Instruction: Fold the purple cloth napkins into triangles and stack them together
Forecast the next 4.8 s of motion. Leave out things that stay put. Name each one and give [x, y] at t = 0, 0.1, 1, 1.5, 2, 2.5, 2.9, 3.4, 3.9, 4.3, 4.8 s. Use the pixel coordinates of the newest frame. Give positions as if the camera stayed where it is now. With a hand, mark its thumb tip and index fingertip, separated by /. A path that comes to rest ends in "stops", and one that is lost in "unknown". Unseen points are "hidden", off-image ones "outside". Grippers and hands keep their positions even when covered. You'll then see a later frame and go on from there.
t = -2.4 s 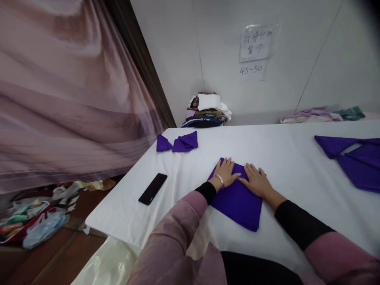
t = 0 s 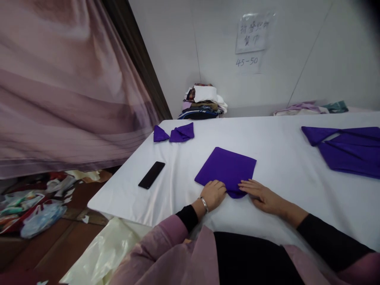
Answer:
purple cloth napkin: [228, 170] [227, 170] [222, 173] [221, 173] [219, 174] [219, 174] [219, 174] [218, 174] [222, 171] stops
left hand: [226, 193]/[227, 192] [225, 191]/[226, 191] [207, 180]/[203, 171] [201, 182]/[198, 173] [197, 187]/[195, 179] [194, 189]/[193, 181] [194, 189]/[194, 182] [190, 190]/[192, 182] [226, 175]/[222, 164] stops
right hand: [252, 199]/[237, 189] [251, 199]/[237, 188] [224, 164]/[221, 163] [223, 163]/[220, 154] [222, 162]/[220, 154] [223, 162]/[221, 155] [223, 162]/[222, 154] [223, 161]/[221, 154] [223, 161]/[222, 152] [233, 163]/[233, 154] [243, 163]/[244, 156]

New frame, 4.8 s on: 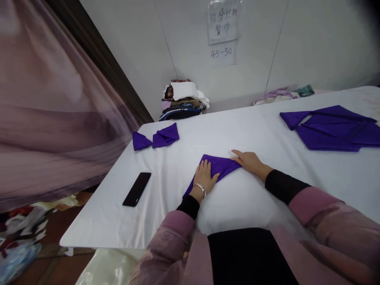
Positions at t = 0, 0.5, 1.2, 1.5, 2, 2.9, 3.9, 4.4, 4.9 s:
purple cloth napkin: [214, 168] [214, 168] [214, 168] [215, 169] [215, 170] [212, 173] [212, 176] [215, 171] [213, 170]
right hand: [232, 159]/[232, 151] [238, 156]/[237, 150] [230, 182]/[226, 165] [244, 171]/[243, 156] [230, 183]/[225, 166] [210, 176]/[206, 163] [214, 179]/[208, 165] [212, 178]/[207, 164] [213, 176]/[206, 162]

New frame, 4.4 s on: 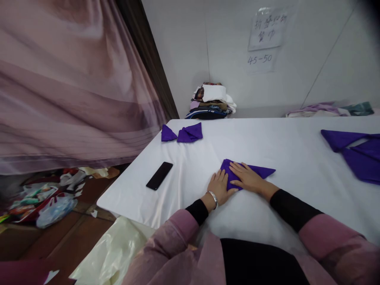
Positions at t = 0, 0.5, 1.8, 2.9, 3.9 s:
left hand: [238, 188]/[228, 173] [243, 180]/[233, 163] [242, 181]/[231, 166] [235, 177]/[228, 164] [223, 165]/[228, 164]
right hand: [231, 182]/[227, 167] [232, 180]/[227, 165] [272, 169]/[273, 173] [238, 186]/[236, 168] [215, 190]/[214, 187]

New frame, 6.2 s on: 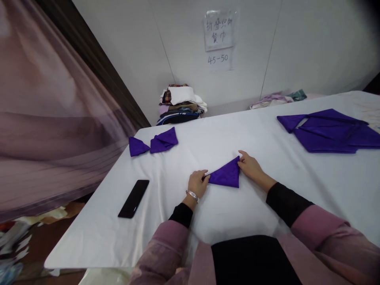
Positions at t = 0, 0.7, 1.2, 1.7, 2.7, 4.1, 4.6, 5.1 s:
left hand: [208, 176]/[209, 172] [200, 179]/[202, 175] [205, 179]/[207, 174] [205, 180]/[209, 175] [243, 188]/[238, 172] [243, 189]/[239, 172] [244, 189]/[239, 172] [211, 187]/[209, 179]
right hand: [240, 162]/[238, 152] [240, 161]/[237, 156] [240, 161]/[237, 156] [239, 161]/[236, 157] [237, 158]/[235, 158] [229, 162]/[228, 153] [224, 169]/[222, 159] [224, 170]/[224, 160]

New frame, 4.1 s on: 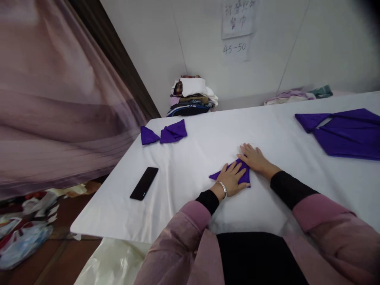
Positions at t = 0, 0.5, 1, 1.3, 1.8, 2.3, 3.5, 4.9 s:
left hand: [250, 185]/[247, 169] [251, 186]/[247, 169] [217, 180]/[216, 172] [209, 179]/[212, 176] [206, 178]/[212, 176] [208, 178]/[214, 177] [219, 174]/[218, 180] [216, 175]/[215, 180]
right hand: [237, 158]/[237, 148] [231, 164]/[230, 154] stops

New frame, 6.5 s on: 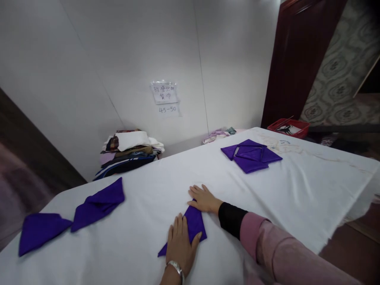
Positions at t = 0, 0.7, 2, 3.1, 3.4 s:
right hand: [188, 204]/[188, 192] [189, 202]/[188, 191] [189, 195]/[189, 183] [186, 198]/[184, 185] [182, 219]/[177, 207]

